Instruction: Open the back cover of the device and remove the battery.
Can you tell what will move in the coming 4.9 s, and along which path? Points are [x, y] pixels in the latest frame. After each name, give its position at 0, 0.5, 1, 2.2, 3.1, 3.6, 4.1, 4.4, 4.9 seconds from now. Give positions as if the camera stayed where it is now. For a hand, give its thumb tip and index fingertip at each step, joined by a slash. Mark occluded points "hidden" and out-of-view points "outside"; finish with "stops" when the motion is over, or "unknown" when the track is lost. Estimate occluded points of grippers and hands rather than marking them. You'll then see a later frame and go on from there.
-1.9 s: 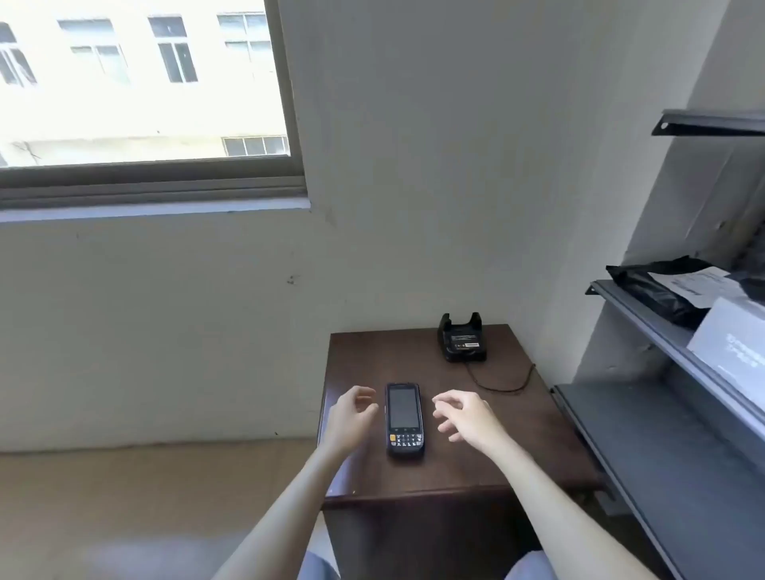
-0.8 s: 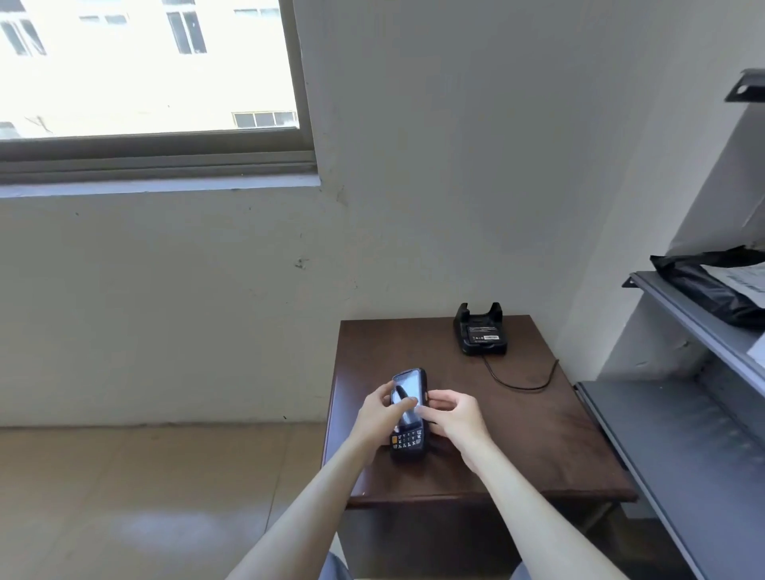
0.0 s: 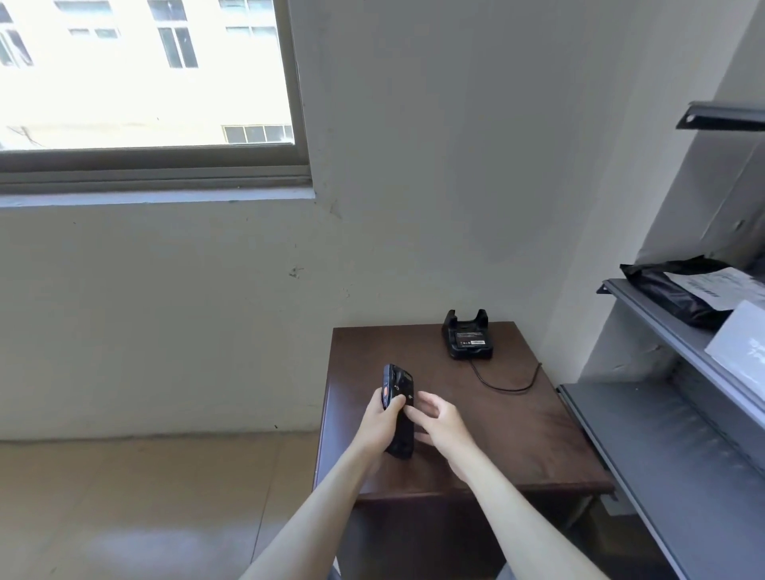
black handheld scanner: [399, 410] [411, 413] [413, 414] stops
left hand: [401, 400]/[405, 396] [409, 404]/[400, 390] [409, 401]/[397, 383] [406, 402]/[394, 378] [408, 403]/[395, 378] [408, 404]/[395, 379] [390, 398]/[391, 401] [396, 394]/[399, 397] [396, 391]/[389, 400]
right hand: [405, 407]/[410, 394] [413, 410]/[418, 392] [414, 410]/[421, 393] [425, 399]/[426, 399] [425, 396]/[426, 397] [421, 392]/[425, 395] [424, 407]/[424, 388] stops

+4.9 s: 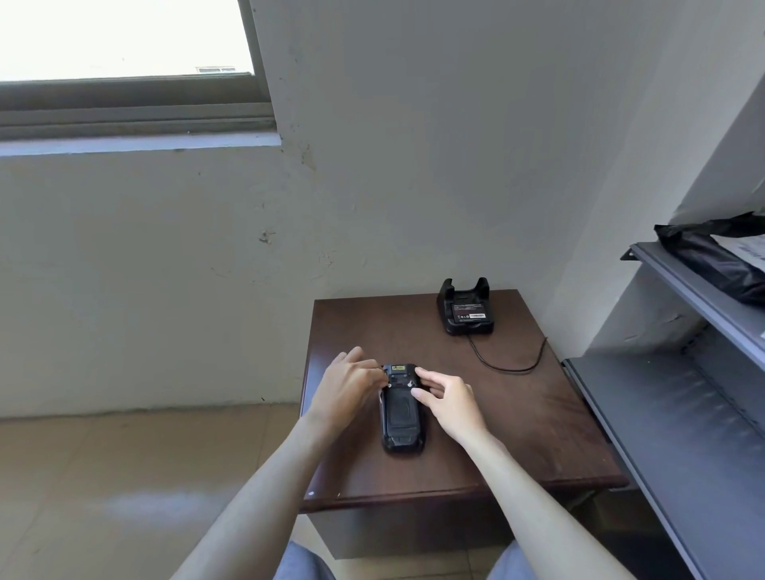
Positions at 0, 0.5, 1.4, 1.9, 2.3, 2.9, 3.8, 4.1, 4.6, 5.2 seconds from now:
black back cover: [403, 416] [403, 416] [401, 412] [402, 406] [385, 403] [355, 420] hidden hidden hidden [358, 421]
left hand: [384, 376]/[376, 386] [383, 375]/[377, 387] [420, 437]/[383, 389] [420, 433]/[394, 363] [402, 437]/[380, 373] [373, 449]/[352, 383] [396, 419]/[394, 383] [401, 423]/[404, 384] [399, 430]/[404, 379] [404, 431]/[405, 379]
right hand: [413, 394]/[416, 370] [414, 394]/[414, 371] [410, 380]/[402, 383] [416, 380]/[406, 374] [408, 380]/[396, 373] [429, 393]/[413, 390] [407, 431]/[401, 403] [409, 428]/[411, 406] [410, 421]/[412, 399] [415, 402]/[420, 391]

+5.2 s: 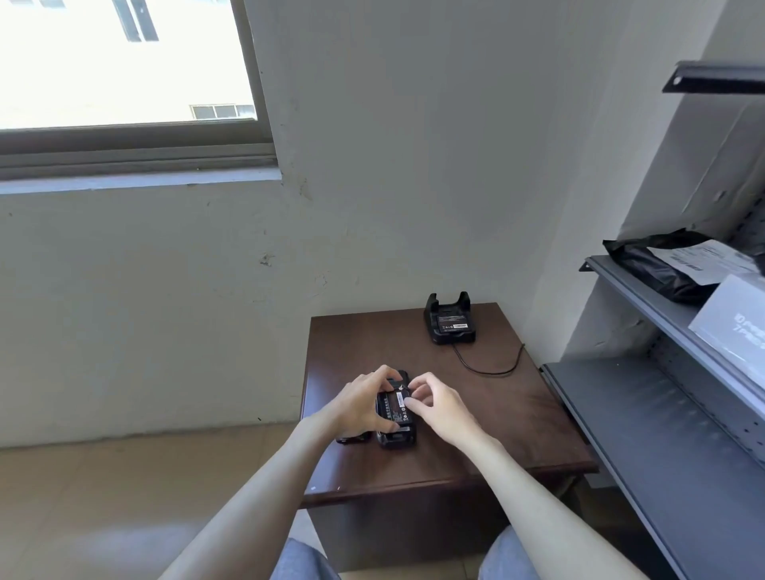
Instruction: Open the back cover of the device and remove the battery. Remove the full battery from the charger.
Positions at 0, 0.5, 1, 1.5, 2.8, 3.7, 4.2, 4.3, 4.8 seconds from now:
flat black battery: [397, 408] [418, 402] [435, 412] stops
left hand: [396, 427]/[396, 381] [409, 429]/[408, 371] [411, 431]/[401, 380] [410, 432]/[399, 384] [427, 361]/[428, 340] [431, 338]/[436, 319] [428, 337]/[437, 320] [432, 337]/[437, 319] [435, 336]/[423, 302]
right hand: [405, 401]/[410, 391] [426, 396]/[433, 394] [442, 405]/[449, 404] [443, 406]/[449, 409] [460, 345]/[454, 344] [454, 330]/[451, 324] [460, 329]/[457, 322] [459, 329]/[457, 320] [445, 330]/[443, 318]

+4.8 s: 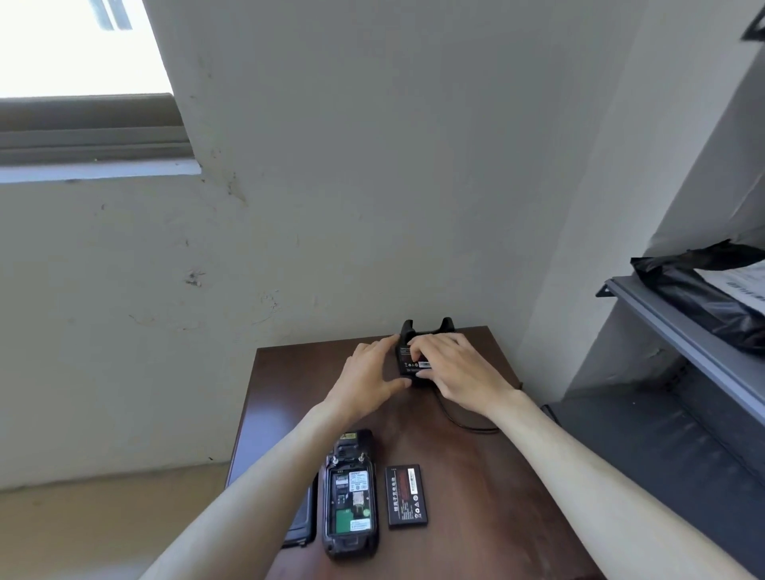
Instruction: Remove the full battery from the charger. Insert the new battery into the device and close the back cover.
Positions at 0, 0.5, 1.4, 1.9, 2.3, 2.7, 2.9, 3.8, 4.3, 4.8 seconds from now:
flat black battery: [421, 360] [392, 425] [349, 511] [350, 509] [343, 512] [345, 509] [345, 505] [347, 508] [347, 501] [346, 501]
left hand: [409, 381]/[394, 334] [387, 448]/[378, 399] [330, 535]/[340, 475] [345, 553]/[342, 463] [345, 555]/[326, 467] [345, 549]/[333, 469] [344, 542]/[332, 465] [347, 543]/[333, 470] [339, 526]/[335, 472] [338, 533]/[333, 481]
right hand: [421, 373]/[419, 359] [401, 432]/[409, 384] [356, 522]/[364, 517] [361, 477]/[357, 474] [350, 515]/[350, 479] [354, 539]/[355, 474] [354, 534]/[357, 469] [355, 538]/[355, 482] [354, 525]/[356, 478] [357, 515]/[356, 482]

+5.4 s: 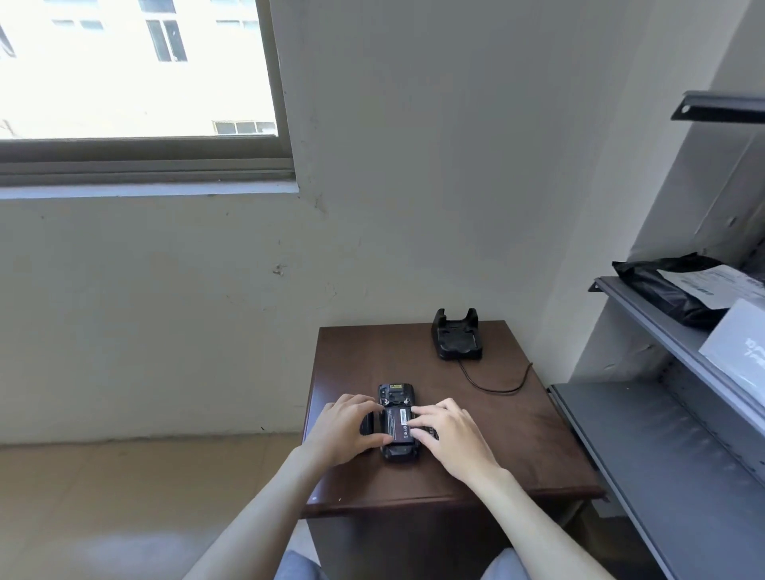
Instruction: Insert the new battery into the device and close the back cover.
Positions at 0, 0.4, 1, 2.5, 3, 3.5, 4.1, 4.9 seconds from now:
black back cover: [363, 428] [354, 432] [362, 413] [398, 422] [398, 426] stops
left hand: [392, 438]/[382, 403] [366, 458]/[355, 401] [369, 437]/[365, 381] [394, 446]/[391, 395] [397, 444]/[388, 394] [398, 430]/[388, 397] [391, 413]/[395, 410] [391, 414]/[395, 408]
right hand: [411, 428]/[407, 419] [423, 421]/[421, 424] [411, 409]/[406, 408] [413, 421]/[407, 391] [408, 420]/[407, 394] [410, 416]/[409, 397] [415, 403]/[410, 399] [406, 404]/[409, 397]

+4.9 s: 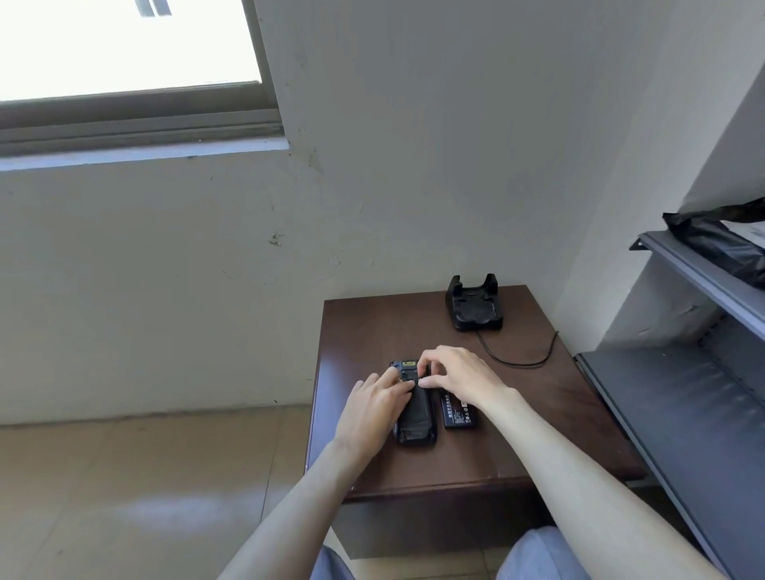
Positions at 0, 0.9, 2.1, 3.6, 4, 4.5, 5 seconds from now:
black handheld scanner: [412, 403] [412, 403] [412, 403] [416, 403] [418, 401] [408, 384] [399, 388]
left hand: [405, 394]/[409, 388] [406, 381]/[407, 380] [406, 378]/[389, 384] [429, 395]/[398, 368] [437, 401]/[401, 359] [415, 372]/[393, 350] [398, 375]/[396, 368]
right hand: [421, 383]/[424, 376] [421, 381]/[429, 381] [422, 380]/[427, 381] [452, 393]/[457, 369] [464, 383]/[463, 369] [422, 383]/[414, 368] [413, 386]/[426, 364]

